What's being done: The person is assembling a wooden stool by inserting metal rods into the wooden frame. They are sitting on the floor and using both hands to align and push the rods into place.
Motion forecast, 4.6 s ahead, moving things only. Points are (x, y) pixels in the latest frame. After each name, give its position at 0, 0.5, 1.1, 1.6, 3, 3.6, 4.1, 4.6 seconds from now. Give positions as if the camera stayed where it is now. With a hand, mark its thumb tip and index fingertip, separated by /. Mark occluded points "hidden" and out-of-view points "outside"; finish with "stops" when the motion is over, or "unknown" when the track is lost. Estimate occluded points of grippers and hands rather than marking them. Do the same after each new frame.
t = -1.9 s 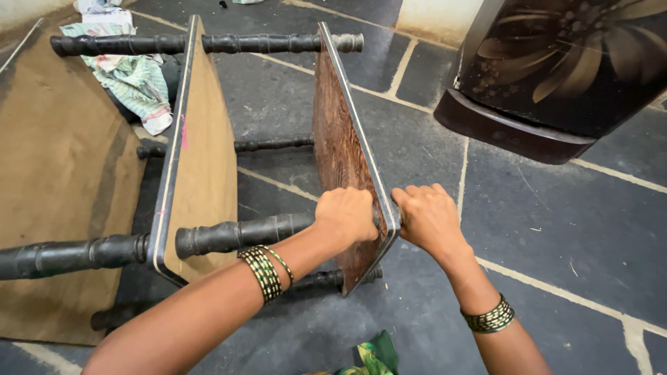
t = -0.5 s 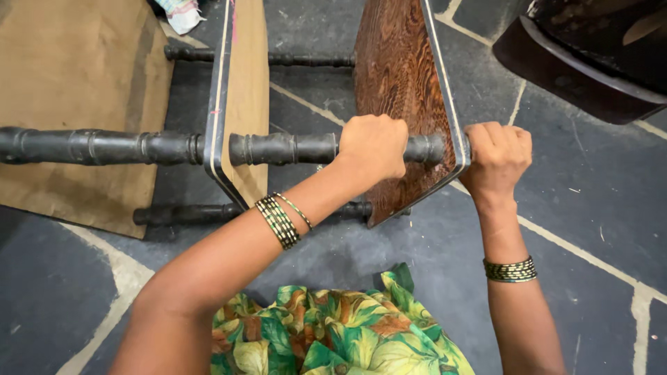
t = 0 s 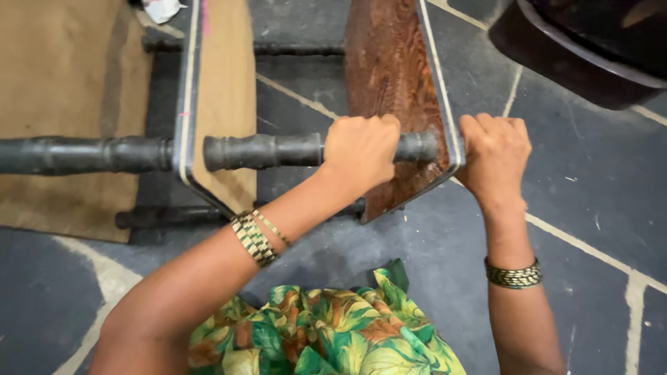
three-tier wooden stool with black legs: (221, 109) (195, 105) (210, 124) (218, 121) (202, 64) stops
left hand: (379, 155)/(383, 141) (340, 225)/(351, 197) (339, 226)/(334, 209) (339, 225)/(334, 209) (316, 233)/(318, 210) (387, 211)/(379, 203) (221, 106)/(205, 92) (251, 174)/(245, 139)
right hand: (450, 133)/(467, 138) (408, 216)/(411, 196) (369, 214)/(372, 208) (374, 202)/(377, 194) (396, 234)/(415, 210) (479, 136)/(494, 134) (242, 112)/(237, 98) (283, 182)/(276, 135)

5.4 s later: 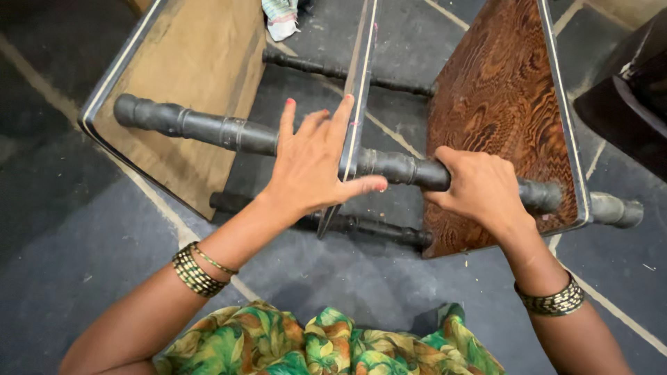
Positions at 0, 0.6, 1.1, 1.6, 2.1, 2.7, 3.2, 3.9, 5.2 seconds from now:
three-tier wooden stool with black legs: (354, 120) (354, 110) (359, 108) (352, 92) (350, 91) (350, 93) (348, 96) (353, 98) (344, 110)
left hand: (380, 188)/(344, 94) (307, 157)/(309, 150) (308, 150)/(307, 150) (303, 150)/(304, 144) (276, 162)/(270, 139) (271, 145)/(265, 143) (271, 140)/(264, 141) (303, 163)/(304, 144) (308, 150)/(309, 142)
right hand: (429, 189)/(442, 169) (420, 180)/(424, 169) (426, 180)/(429, 171) (412, 176)/(422, 164) (410, 180)/(421, 164) (418, 175)/(421, 166) (411, 176)/(420, 163) (387, 186)/(397, 156) (447, 195)/(463, 163)

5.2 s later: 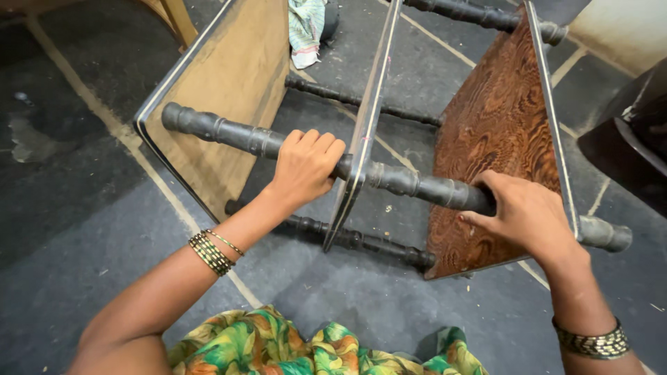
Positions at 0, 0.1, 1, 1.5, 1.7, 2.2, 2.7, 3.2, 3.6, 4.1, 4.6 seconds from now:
three-tier wooden stool with black legs: (367, 130) (366, 130) (356, 122) (345, 113) (345, 112) (356, 122) (361, 116) (363, 117) (353, 126) (346, 130) (339, 144)
left hand: (332, 162)/(335, 154) (339, 167)/(345, 149) (308, 146)/(319, 128) (246, 158)/(262, 124) (257, 124)/(270, 95) (480, 244)/(491, 218) (485, 254)/(483, 229) (455, 229)/(460, 218) (458, 231)/(463, 220) (456, 229)/(460, 218) (470, 245)/(464, 227)
right hand: (460, 216)/(477, 187) (459, 217)/(479, 189) (420, 210)/(437, 179) (438, 221)/(452, 176) (506, 221)/(535, 185) (504, 259)/(528, 237) (529, 262)/(528, 252) (517, 251)/(533, 241) (516, 251)/(531, 240) (497, 283)/(500, 274) (433, 307)/(432, 285)

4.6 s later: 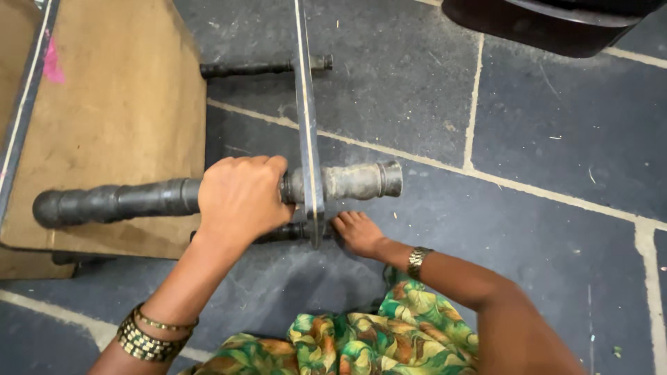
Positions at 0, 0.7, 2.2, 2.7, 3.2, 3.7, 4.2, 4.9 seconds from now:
three-tier wooden stool with black legs: (130, 135) (121, 132) (40, 102) (23, 109) outside outside outside outside
left hand: (291, 197)/(272, 183) (291, 192)/(280, 182) (97, 195)/(49, 170) (27, 184)/(18, 181) outside outside outside/(3, 322) outside/(12, 326)
right hand: (344, 236)/(334, 217) (330, 237)/(328, 231) (316, 144)/(340, 151) (302, 172)/(318, 169) (212, 346)/(212, 275) outside/(163, 332) (150, 163)/(168, 143) (169, 112)/(191, 123)

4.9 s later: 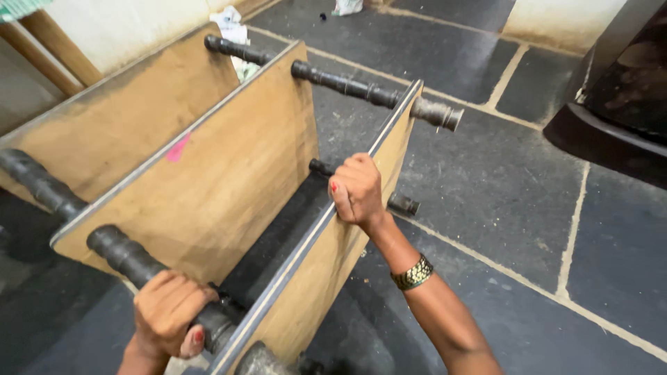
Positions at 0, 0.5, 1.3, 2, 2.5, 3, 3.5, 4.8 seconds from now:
three-tier wooden stool with black legs: (214, 187) (225, 182) (225, 163) (235, 163) (248, 162) (245, 164) (250, 159) (240, 166)
left hand: (209, 321)/(212, 291) (195, 316)/(204, 280) (178, 297)/(187, 266) (392, 126)/(397, 119) (411, 138)/(421, 127) (414, 128)/(424, 124) stops
right hand: (332, 184)/(339, 193) (338, 188)/(344, 201) (337, 190)/(346, 198) (439, 151)/(448, 130) (457, 153)/(457, 149) (450, 154)/(453, 147) (451, 157)/(454, 150) (442, 150)/(450, 141)

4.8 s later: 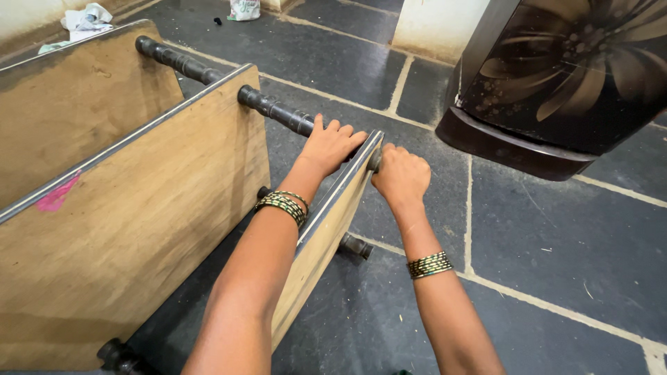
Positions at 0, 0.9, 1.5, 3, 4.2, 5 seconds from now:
three-tier wooden stool with black legs: (141, 214) (137, 205) (136, 208) (135, 194) (61, 311) (72, 269)
left hand: (348, 145)/(362, 136) (351, 145)/(363, 138) (348, 148)/(364, 138) (226, 253)/(220, 196) outside outside
right hand: (382, 168)/(389, 158) (382, 173)/(388, 161) (382, 172)/(385, 164) (388, 158)/(393, 149) outside outside

